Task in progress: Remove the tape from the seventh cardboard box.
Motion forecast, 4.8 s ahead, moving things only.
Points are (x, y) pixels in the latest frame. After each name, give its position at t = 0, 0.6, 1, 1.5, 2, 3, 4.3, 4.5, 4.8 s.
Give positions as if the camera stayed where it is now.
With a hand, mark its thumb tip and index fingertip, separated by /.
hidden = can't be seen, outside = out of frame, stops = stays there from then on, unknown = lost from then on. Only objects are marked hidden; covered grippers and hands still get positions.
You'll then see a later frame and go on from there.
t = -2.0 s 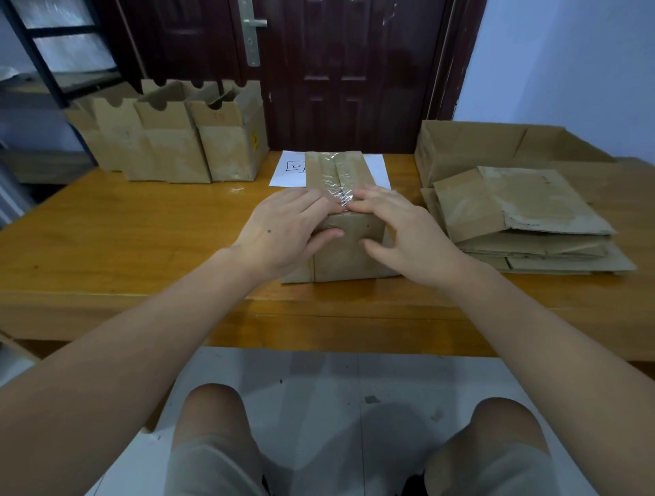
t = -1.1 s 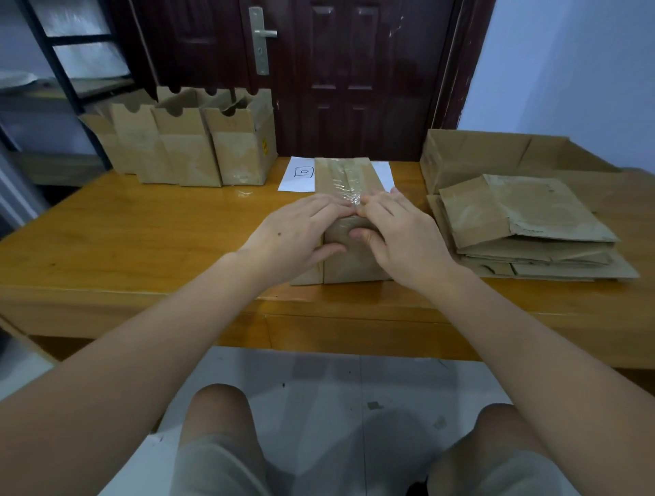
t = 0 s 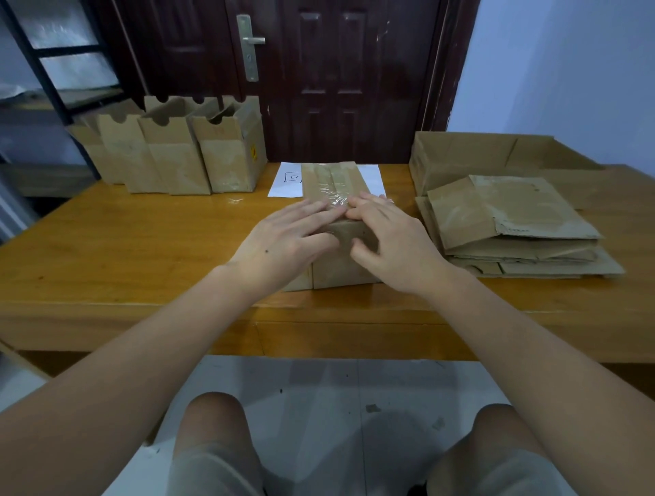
left hand: (323, 251)/(332, 241) (339, 235)/(340, 238) (338, 257)/(335, 220) (351, 257)/(339, 214) (348, 240)/(336, 219) (346, 243)/(333, 220) (341, 240)/(333, 220) (354, 236)/(335, 218) (348, 238)/(334, 219)
right hand: (355, 239)/(346, 216) (341, 253)/(350, 236) (351, 250)/(356, 237) (346, 233)/(349, 218) (363, 221)/(349, 209) stops

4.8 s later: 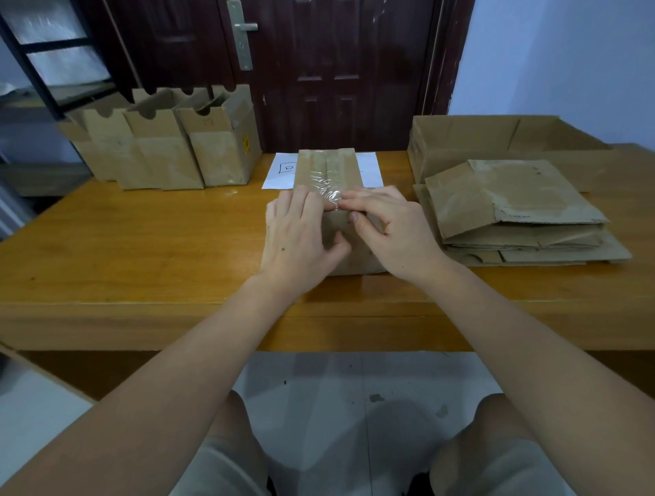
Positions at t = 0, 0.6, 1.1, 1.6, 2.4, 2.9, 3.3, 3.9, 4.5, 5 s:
taped cardboard box: (331, 212) (330, 211) (328, 212) (329, 213) (319, 213) (315, 213) (316, 214) (313, 214) stops
clear tape strip: (327, 179) (327, 179) (327, 179) (327, 179) (327, 179) (314, 180) (309, 170) (312, 177) (309, 171) (315, 180)
left hand: (340, 229)/(325, 211) (338, 233)/(326, 213) (330, 238)/(327, 205) (311, 238)/(315, 225) (329, 233)/(319, 195) (318, 206)/(324, 206) (322, 195)/(324, 193) (317, 194)/(318, 174) (326, 183)/(326, 187) (313, 173)/(312, 178)
right hand: (356, 213)/(341, 200) (355, 214)/(341, 200) (356, 214)/(340, 198) (358, 233)/(354, 216) (329, 228)/(335, 232) (327, 229)/(335, 211) (329, 222)/(331, 198) (332, 202)/(328, 204) (336, 196)/(338, 187) (336, 201)/(335, 184)

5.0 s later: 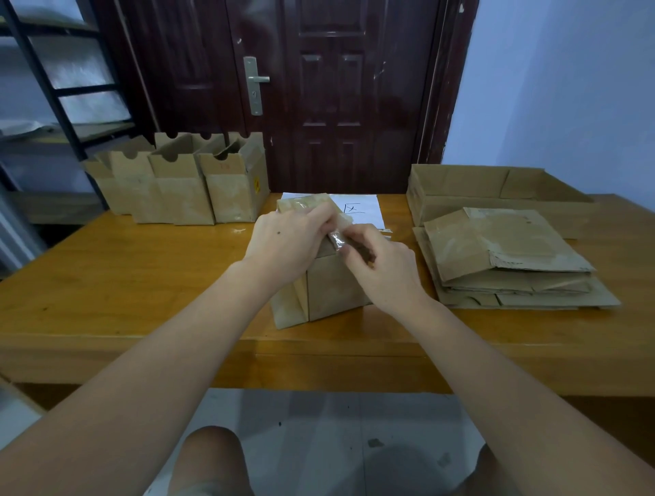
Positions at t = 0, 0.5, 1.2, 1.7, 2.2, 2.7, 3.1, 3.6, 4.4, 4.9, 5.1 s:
left hand: (324, 219)/(323, 223) (315, 242)/(327, 238) (336, 276)/(329, 252) (336, 275)/(328, 250) (340, 274)/(326, 251) (337, 277)/(324, 251) (333, 274)/(323, 250) (334, 276)/(323, 250) (330, 277)/(321, 248) (333, 269)/(321, 250) (330, 263)/(321, 249)
right hand: (344, 245)/(343, 229) (343, 279)/(340, 239) (352, 270)/(340, 239) stops

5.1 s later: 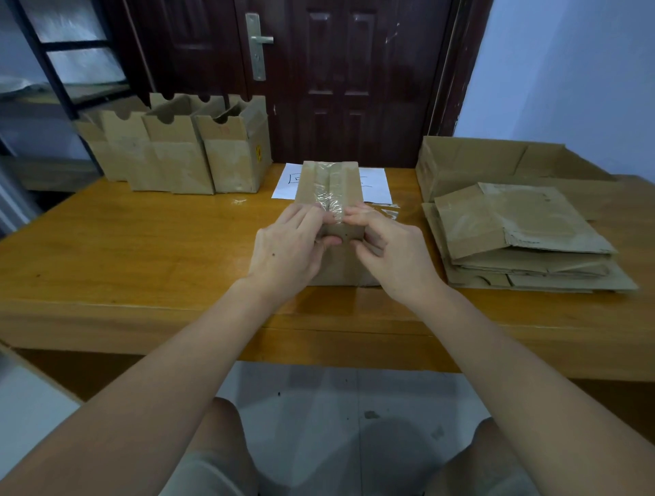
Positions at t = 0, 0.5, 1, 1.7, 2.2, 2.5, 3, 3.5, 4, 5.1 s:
left hand: (336, 236)/(326, 221) (341, 249)/(328, 219) (337, 244)/(332, 219) (340, 237)/(331, 225) (340, 234)/(333, 223) (339, 234)/(332, 223) (340, 237)/(333, 222) (339, 242)/(330, 224) (342, 233)/(332, 219) (339, 240)/(330, 221)

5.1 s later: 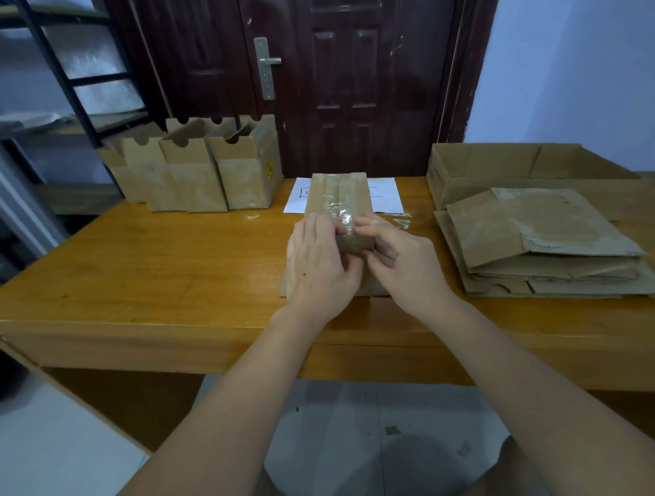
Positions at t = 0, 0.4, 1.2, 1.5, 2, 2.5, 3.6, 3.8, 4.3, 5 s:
left hand: (351, 253)/(341, 234) (351, 253)/(340, 234) (347, 254)/(339, 230) (341, 260)/(336, 257) (344, 244)/(342, 249) (346, 243)/(345, 251) (356, 256)/(338, 205) (351, 254)/(341, 211) stops

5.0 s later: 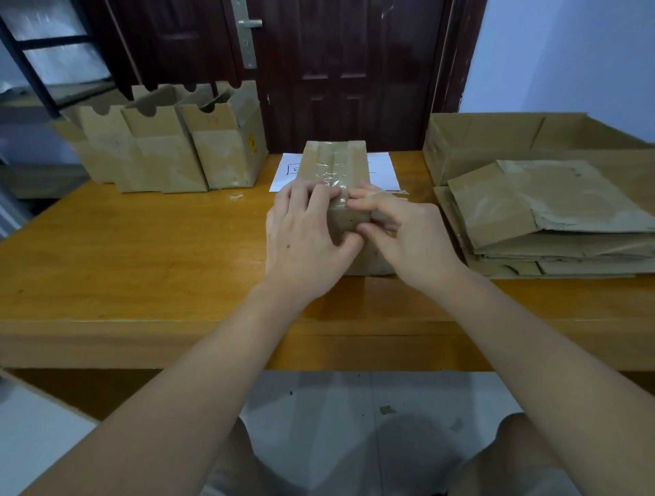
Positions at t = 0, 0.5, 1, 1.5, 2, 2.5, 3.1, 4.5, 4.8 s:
left hand: (352, 226)/(333, 192) (342, 225)/(333, 193) (332, 227)/(331, 192) (340, 231)/(328, 232) (343, 226)/(339, 233) (344, 227)/(335, 236) (335, 222)/(325, 221) (334, 183)/(319, 188) (345, 165)/(328, 169)
right hand: (364, 228)/(350, 202) (362, 229)/(350, 200) (361, 229)/(350, 199) (363, 227)/(349, 198) (361, 226)/(350, 198) (359, 226)/(347, 198) (343, 225)/(337, 221) (345, 217)/(340, 196) (343, 193)/(343, 187)

